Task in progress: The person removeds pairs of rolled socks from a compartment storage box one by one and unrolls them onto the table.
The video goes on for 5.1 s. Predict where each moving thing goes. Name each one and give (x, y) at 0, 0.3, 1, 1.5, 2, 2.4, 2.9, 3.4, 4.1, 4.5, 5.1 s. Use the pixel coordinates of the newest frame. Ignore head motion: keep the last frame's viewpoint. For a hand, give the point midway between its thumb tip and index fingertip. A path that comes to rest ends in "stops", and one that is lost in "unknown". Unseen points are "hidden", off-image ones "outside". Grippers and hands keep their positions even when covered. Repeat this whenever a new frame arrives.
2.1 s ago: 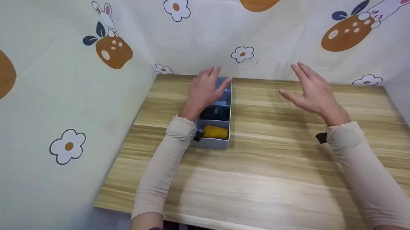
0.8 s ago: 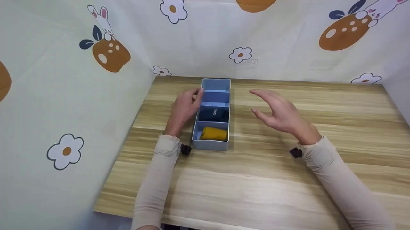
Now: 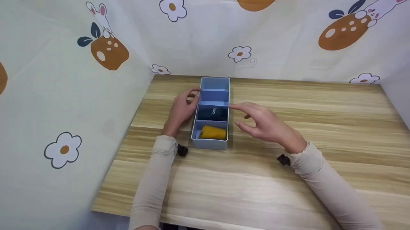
yellow sock with striped cuff: (213, 132) (213, 132) (213, 132) (210, 132) (210, 132) (210, 133) (211, 131) (212, 128) (222, 121) (231, 119) (249, 125)
right hand: (230, 117) (223, 125) (215, 134) (212, 136) (212, 137) (212, 135) (212, 134) (212, 131) (222, 124) (231, 122) (248, 127)

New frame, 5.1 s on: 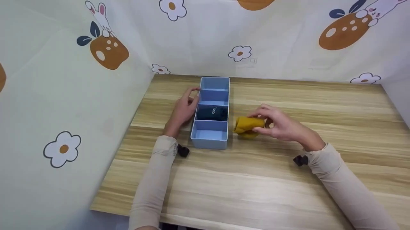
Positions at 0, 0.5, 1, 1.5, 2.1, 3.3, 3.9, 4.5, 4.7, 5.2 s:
yellow sock with striped cuff: (249, 125) (253, 131) (253, 131) (256, 129) (253, 125) (254, 124) (253, 122) (252, 119) stops
left hand: (197, 94) (198, 94) (236, 116) (248, 144) (249, 149) (252, 148) (254, 150) stops
right hand: (248, 126) (252, 133) (255, 131) (255, 130) (255, 127) (255, 114) (255, 110) (257, 107) (257, 108) (260, 104)

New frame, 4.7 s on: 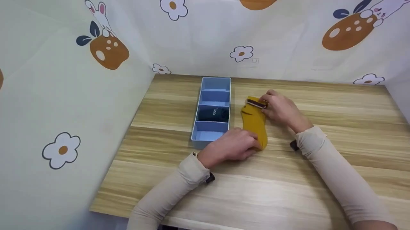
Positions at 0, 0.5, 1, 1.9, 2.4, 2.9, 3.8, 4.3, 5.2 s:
yellow sock with striped cuff: (254, 119) (253, 118) (254, 118) (254, 117) (254, 116) (254, 116) hidden hidden (245, 115)
left hand: (256, 154) (256, 153) (256, 154) (257, 153) (253, 150) (248, 141) (243, 141) (246, 133) (249, 138)
right hand: (259, 108) (261, 105) (263, 101) (266, 98) (264, 93) (264, 94) (261, 93) (261, 96) (270, 95)

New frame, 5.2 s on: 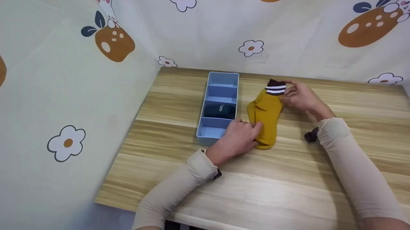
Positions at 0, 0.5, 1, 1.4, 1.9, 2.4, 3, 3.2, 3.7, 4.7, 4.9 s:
yellow sock with striped cuff: (252, 113) (258, 112) (258, 112) (259, 113) (260, 113) (260, 114) (259, 113) (259, 113) (258, 109) (260, 136) (260, 136)
yellow sock with striped cuff: (268, 114) (280, 115) (280, 116) (279, 121) (290, 120) (292, 129) (288, 129) (287, 130) (282, 121) stops
left hand: (255, 137) (256, 136) (255, 139) (255, 140) (257, 139) (261, 140) (261, 140) (262, 140) (264, 131) (210, 92) (208, 93)
right hand: (279, 93) (294, 96) (289, 100) (274, 124) (277, 120) (272, 110) (270, 106) (268, 108) (265, 111) (232, 113) (226, 115)

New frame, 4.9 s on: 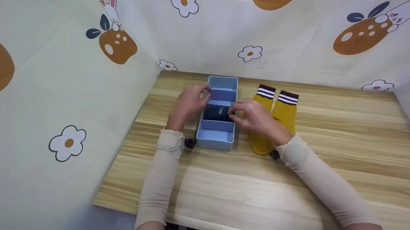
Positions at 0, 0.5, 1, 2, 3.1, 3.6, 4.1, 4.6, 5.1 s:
dark green pair of socks: (218, 113) (218, 113) (218, 113) (218, 108) (240, 102) (255, 106) (278, 113) (297, 118) (305, 123)
right hand: (226, 117) (221, 116) (221, 117) (223, 109) (248, 103) (262, 106) (285, 112) (305, 117) (315, 122)

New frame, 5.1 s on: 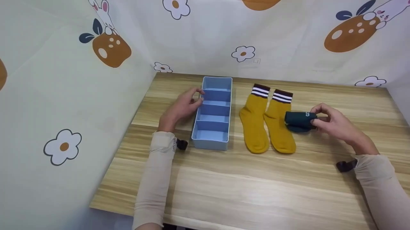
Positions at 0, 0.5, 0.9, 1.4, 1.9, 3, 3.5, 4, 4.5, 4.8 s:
dark green pair of socks: (300, 121) (304, 123) (304, 124) (306, 125) stops
left hand: (201, 99) (230, 100) (280, 125) (297, 122) (296, 121) (298, 122) (297, 129) (296, 134) stops
right hand: (309, 119) (310, 119) (311, 121) (311, 124) (306, 125) (310, 123) (309, 121) (307, 118) (306, 111) (304, 112)

